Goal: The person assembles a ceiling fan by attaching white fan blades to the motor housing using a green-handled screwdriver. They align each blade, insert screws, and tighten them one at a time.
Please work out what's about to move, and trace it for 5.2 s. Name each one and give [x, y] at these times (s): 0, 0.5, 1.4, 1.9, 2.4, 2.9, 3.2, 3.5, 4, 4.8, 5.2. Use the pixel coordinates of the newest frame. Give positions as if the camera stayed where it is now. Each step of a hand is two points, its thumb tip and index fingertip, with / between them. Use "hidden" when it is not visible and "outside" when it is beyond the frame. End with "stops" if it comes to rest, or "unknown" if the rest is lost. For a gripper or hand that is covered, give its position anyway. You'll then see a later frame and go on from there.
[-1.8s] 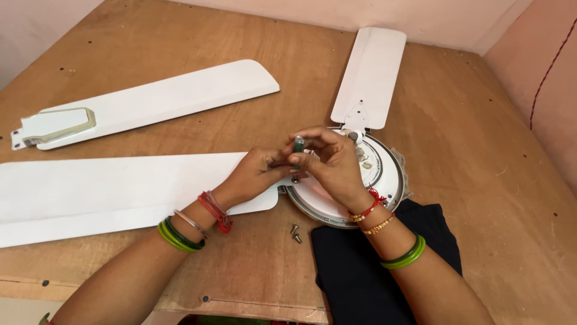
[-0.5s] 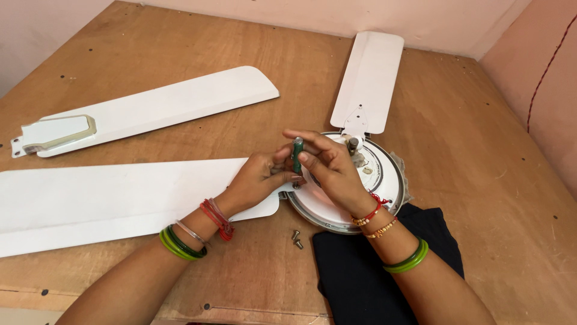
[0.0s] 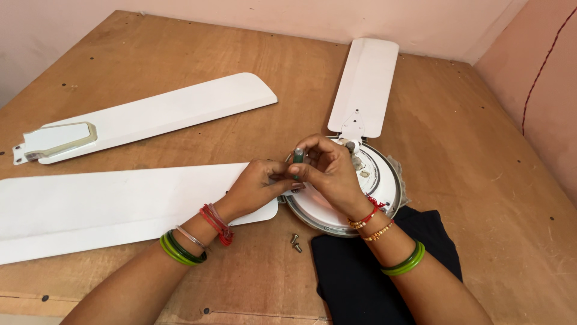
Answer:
right hand: [292, 168]/[296, 154] [294, 165]/[286, 149] [297, 160]/[297, 137] [293, 170]/[295, 143] [298, 169]/[296, 149] [292, 180]/[293, 170] [295, 173]/[300, 157] [303, 155]/[296, 145] [300, 160]/[295, 145] [294, 162]/[293, 148] [292, 168]/[293, 148]

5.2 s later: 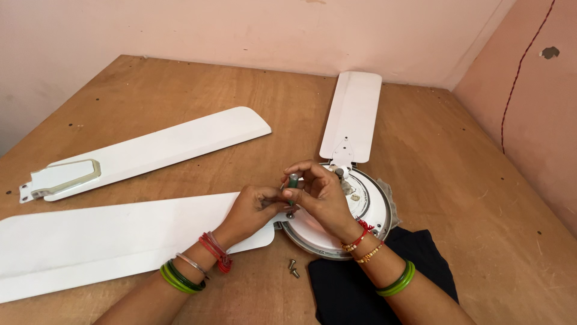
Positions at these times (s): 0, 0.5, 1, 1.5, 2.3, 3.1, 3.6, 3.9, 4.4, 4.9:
right hand: [285, 193]/[286, 174] [292, 183]/[284, 170] [287, 190]/[287, 169] [283, 194]/[285, 176] [288, 192]/[288, 170] [287, 192]/[287, 173] [291, 187]/[285, 171] [286, 191]/[289, 171] stops

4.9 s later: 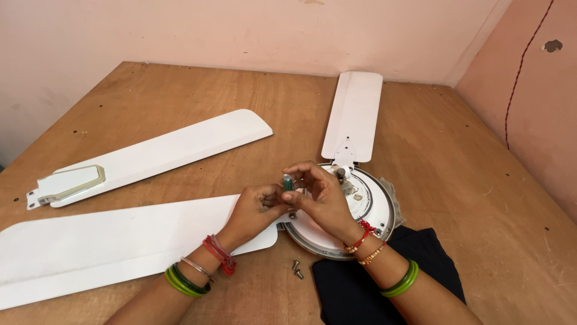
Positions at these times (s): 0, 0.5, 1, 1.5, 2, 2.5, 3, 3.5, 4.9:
green-handled screwdriver: [288, 190] [288, 189] [287, 188] [287, 189] [289, 189] [287, 191] [288, 191] [289, 191] [304, 181]
metal screw: [292, 215] [292, 215] [293, 215] [292, 215] [293, 214] [294, 215] [293, 216] [294, 216] [291, 253]
left hand: [289, 207]/[293, 201] [291, 207]/[293, 202] [290, 206]/[295, 200] [289, 206]/[294, 202] [290, 206]/[297, 199] [291, 208]/[294, 199] [291, 210]/[292, 202] [293, 211]/[294, 207] [293, 228]/[293, 224]
right hand: [284, 196]/[285, 175] [284, 196]/[285, 176] [282, 197]/[284, 170] [286, 194]/[286, 170] [290, 189]/[285, 172] [291, 189]/[285, 173] [286, 195]/[285, 175] [287, 191]/[288, 171] [304, 174]/[302, 158]

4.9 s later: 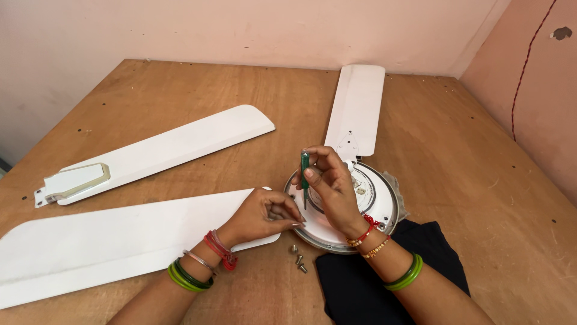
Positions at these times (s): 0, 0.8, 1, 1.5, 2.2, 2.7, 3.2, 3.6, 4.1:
green-handled screwdriver: [306, 177] [295, 178] [294, 177] [291, 183] [295, 182] stops
metal screw: [294, 249] [287, 262] stops
left hand: [295, 224]/[296, 220] [283, 200]/[290, 191] [284, 197]/[291, 187] [284, 194]/[293, 188] stops
right hand: [305, 170]/[303, 154] [294, 182]/[293, 165] [294, 182]/[291, 158] [298, 184]/[283, 170] [293, 175]/[288, 162] [297, 172]/[285, 155] [297, 177]/[294, 161] [298, 174]/[292, 160] [292, 180]/[295, 165]

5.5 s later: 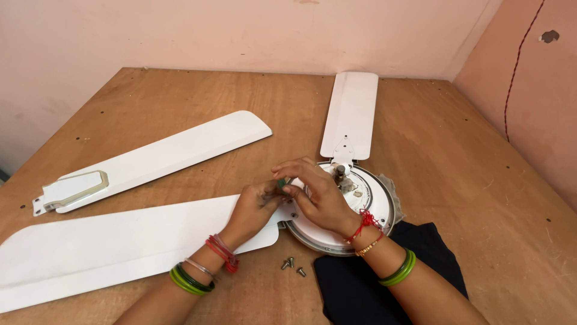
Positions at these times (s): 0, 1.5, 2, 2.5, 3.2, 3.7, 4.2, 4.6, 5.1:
green-handled screwdriver: [281, 185] [286, 174] [284, 176] stops
white fan blade: [131, 249] [127, 247] [128, 247] [128, 246] [127, 245] [118, 247] stops
right hand: [287, 187]/[279, 175] [280, 179]/[282, 161] [279, 181]/[280, 161] [283, 179]/[279, 160] stops

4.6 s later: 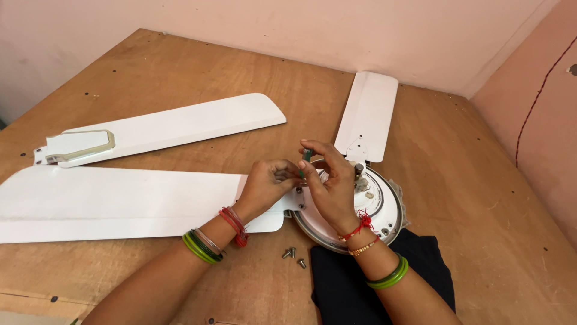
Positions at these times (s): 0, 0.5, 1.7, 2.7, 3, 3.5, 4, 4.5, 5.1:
left hand: [299, 180]/[302, 177] [300, 180]/[300, 176] [299, 181]/[295, 180] [294, 195]/[303, 184] [292, 194]/[301, 185] [290, 192]/[300, 182] [288, 190]/[299, 180] [291, 192]/[297, 184] [295, 189]/[303, 175]

